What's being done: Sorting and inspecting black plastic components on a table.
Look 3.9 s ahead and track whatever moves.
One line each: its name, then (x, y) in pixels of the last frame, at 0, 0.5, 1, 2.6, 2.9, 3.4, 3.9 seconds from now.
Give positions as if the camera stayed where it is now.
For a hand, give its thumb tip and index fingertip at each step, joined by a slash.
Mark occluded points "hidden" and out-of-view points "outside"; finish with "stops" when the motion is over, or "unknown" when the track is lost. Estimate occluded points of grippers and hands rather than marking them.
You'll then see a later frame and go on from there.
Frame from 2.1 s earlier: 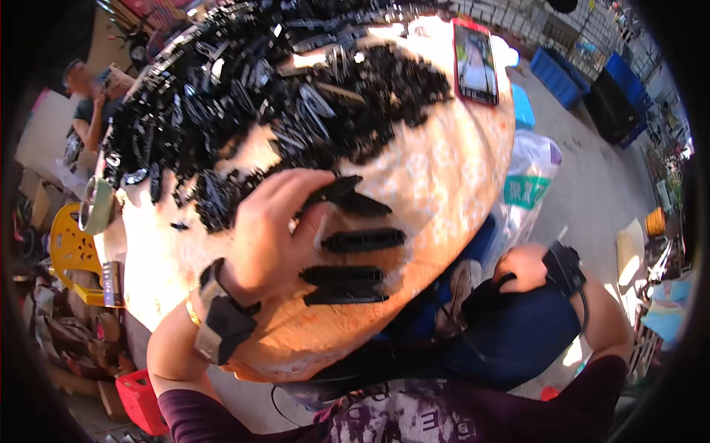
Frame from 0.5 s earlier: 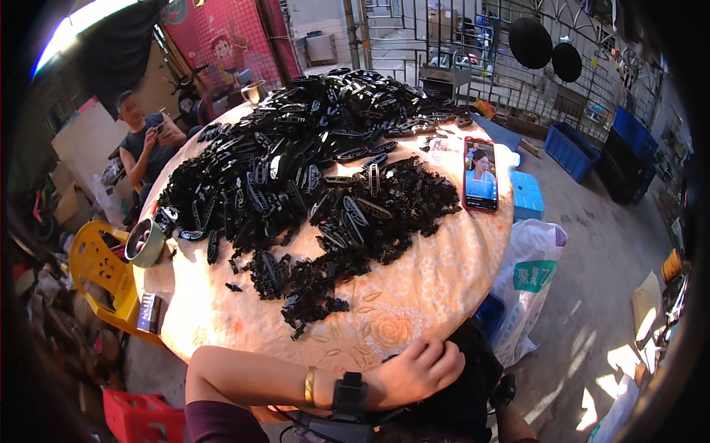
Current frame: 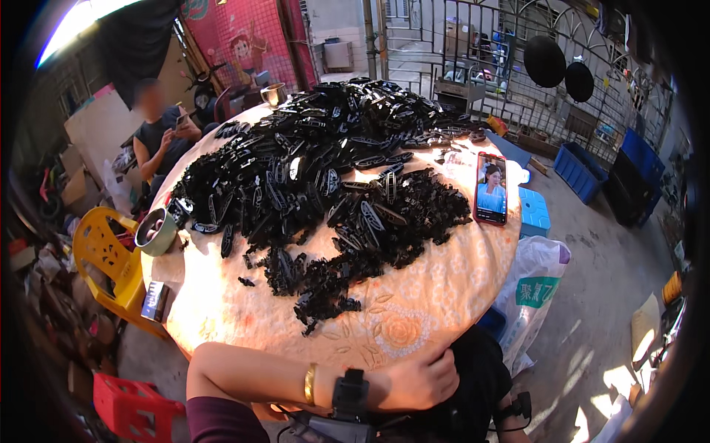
black oval plastic clip: hidden hidden hidden (328, 227) (333, 232) (347, 249) (363, 276)
left hand: (432, 387)/(457, 372) (412, 209)/(400, 178) (377, 219)/(350, 219) (341, 243)/(339, 218) (340, 244)/(332, 224) (355, 266)/(348, 236) (373, 286)/(372, 267)
right hand: (489, 378)/(492, 374) (493, 378)/(496, 375) (498, 380)/(501, 377) (414, 271)/(404, 260) (414, 269)/(405, 261) (391, 262)/(391, 250) (384, 283)/(386, 271)

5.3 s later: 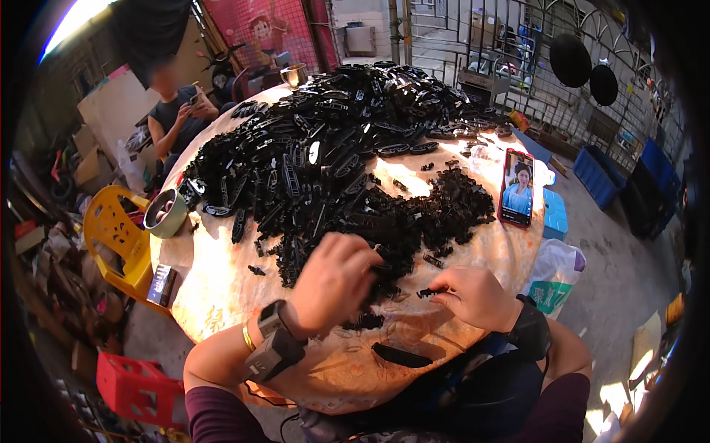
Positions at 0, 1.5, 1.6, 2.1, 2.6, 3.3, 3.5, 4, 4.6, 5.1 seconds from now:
black oval plastic clip: hidden (378, 258) (378, 257) (373, 282) (385, 281) (407, 328) stops
black oval plastic clip: hidden hidden hidden hidden hidden (361, 249) (367, 244) (384, 267) (377, 261) (372, 266)
left hand: (366, 285)/(375, 266) (378, 271)/(383, 250) (378, 266)/(384, 247) (376, 265)/(384, 268) (379, 298)/(387, 268) (351, 260)/(354, 244) (351, 254)/(356, 232) (378, 278)/(376, 251) (376, 270)/(371, 250) (378, 277)/(378, 254)
right hand: (433, 302)/(430, 286) (401, 273)/(401, 267) (401, 274)/(401, 266) (406, 289)/(387, 277) (400, 289)/(395, 268) (411, 276)/(402, 261) (413, 257)/(410, 241) (393, 262)/(396, 251) (397, 280)/(388, 271) (396, 273)/(394, 266)

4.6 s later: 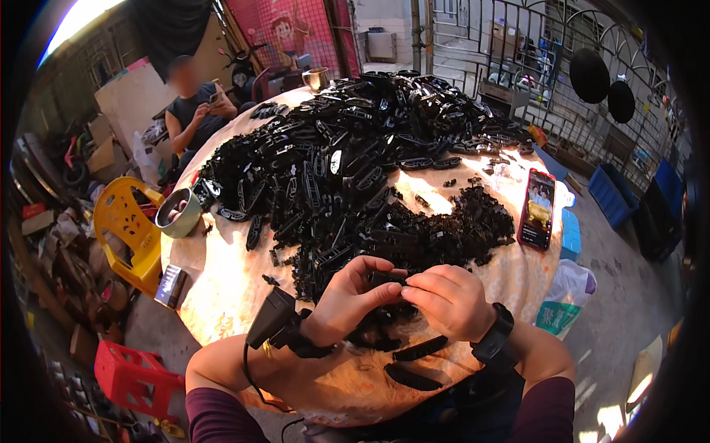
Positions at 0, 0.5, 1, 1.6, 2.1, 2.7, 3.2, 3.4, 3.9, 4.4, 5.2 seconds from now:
black oval plastic clip: (397, 279) (393, 285) (397, 286) (418, 370) stops
black oval plastic clip: hidden hidden hidden hidden (359, 272) (370, 260) (387, 279) (388, 284) (395, 280) (394, 299) (371, 316)
left hand: (395, 287)/(391, 266) (397, 294)/(398, 271) (393, 297)/(392, 273) (410, 346)/(419, 318) (345, 281)/(350, 265) (369, 273)/(365, 254) (395, 291)/(395, 271) (400, 297)/(400, 277) (390, 280)/(395, 265) (393, 282)/(401, 292) (365, 337)/(385, 309)
right hand: (416, 298)/(408, 290) (416, 292)/(415, 286) (406, 299)/(407, 273) (412, 318)/(406, 299) (415, 301)/(418, 297) (423, 271)/(425, 255) (410, 284)/(412, 267) (407, 288)/(407, 271) (412, 289)/(413, 272) (405, 308)/(396, 295) (396, 331)/(391, 299)

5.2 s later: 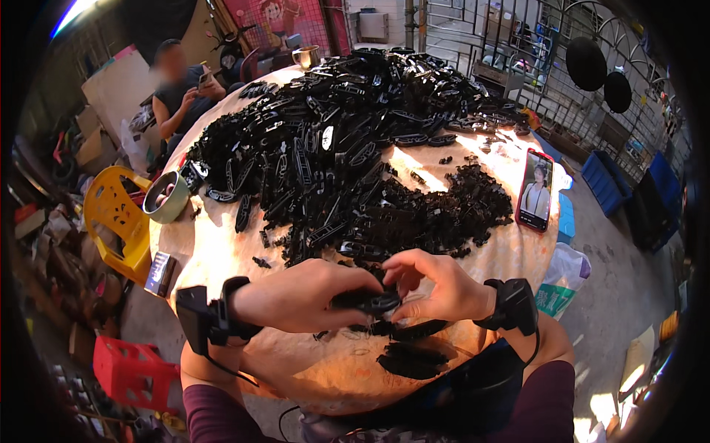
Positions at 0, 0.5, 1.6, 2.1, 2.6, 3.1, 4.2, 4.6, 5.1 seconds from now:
black oval plastic clip: (366, 301) (391, 337) (385, 342) stops
black oval plastic clip: hidden hidden (336, 224) (352, 234) (378, 262) (383, 268) (404, 326) stops
left hand: (360, 324)/(381, 294) (377, 353)/(394, 336) (340, 235)/(332, 216) (357, 245)/(357, 227) (377, 273)/(380, 251) (383, 282)/(387, 259) (397, 320)/(402, 297) (370, 238)/(375, 215) (370, 245)/(375, 230)
right hand: (393, 316)/(386, 282) (406, 308)/(402, 293) (407, 290)/(403, 276) (410, 292)/(416, 284) (412, 259)/(422, 240) (402, 274)/(404, 264) (410, 295)/(409, 282) (402, 280)/(406, 262) (405, 266)/(414, 257)

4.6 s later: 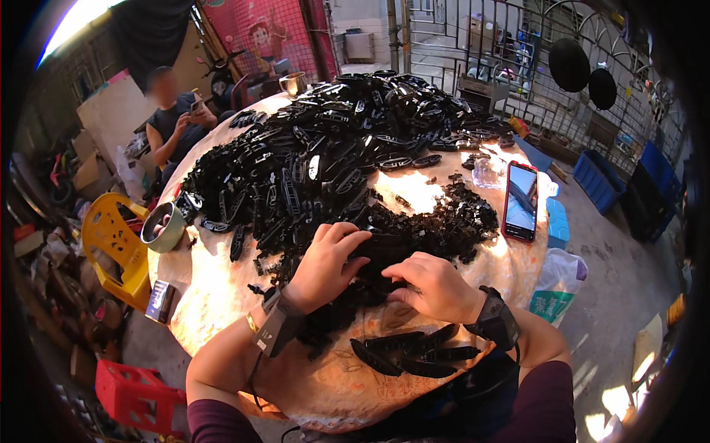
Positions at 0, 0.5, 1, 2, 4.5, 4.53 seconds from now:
black oval plastic clip: hidden (371, 262) (387, 278) (385, 278) (413, 323) (413, 323)
left hand: (362, 261)/(365, 239) (363, 267)/(366, 253) (375, 277)/(383, 269) (380, 284)/(382, 261) (325, 264)/(320, 249) (326, 261)/(322, 247)
right hand: (393, 299)/(396, 282) (394, 286)/(402, 277) (399, 280)/(402, 272) (400, 285)/(403, 279) (408, 293)/(408, 287) (409, 293)/(411, 289)

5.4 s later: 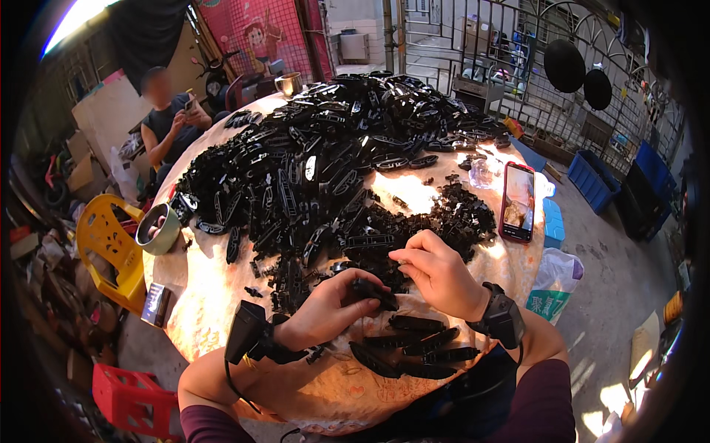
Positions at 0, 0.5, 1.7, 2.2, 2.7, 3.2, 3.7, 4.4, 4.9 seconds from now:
black oval plastic clip: (373, 292) (370, 290) (372, 289) (372, 287) (376, 297) (401, 353) stops
black oval plastic clip: hidden hidden hidden hidden hidden hidden (316, 243) (358, 271) (353, 277)
thin tan-edged strip: hidden hidden hidden (386, 274) (386, 274) (387, 283) (388, 284) (408, 231) (408, 240)
left hand: (376, 299)/(380, 281) (373, 298)/(376, 281) (378, 302)/(378, 283) (372, 293)/(373, 272) (377, 306)/(380, 281) (386, 328)/(386, 299) (318, 256)/(312, 231) (357, 281)/(360, 262) (360, 288)/(360, 270)
right hand: (404, 266)/(396, 254) (405, 269)/(407, 255) (388, 297)/(390, 284) (392, 297)/(391, 289) (390, 307)/(389, 283) (400, 296)/(399, 284) (409, 282)/(402, 271) (428, 246)/(424, 233) (420, 278)/(420, 268)

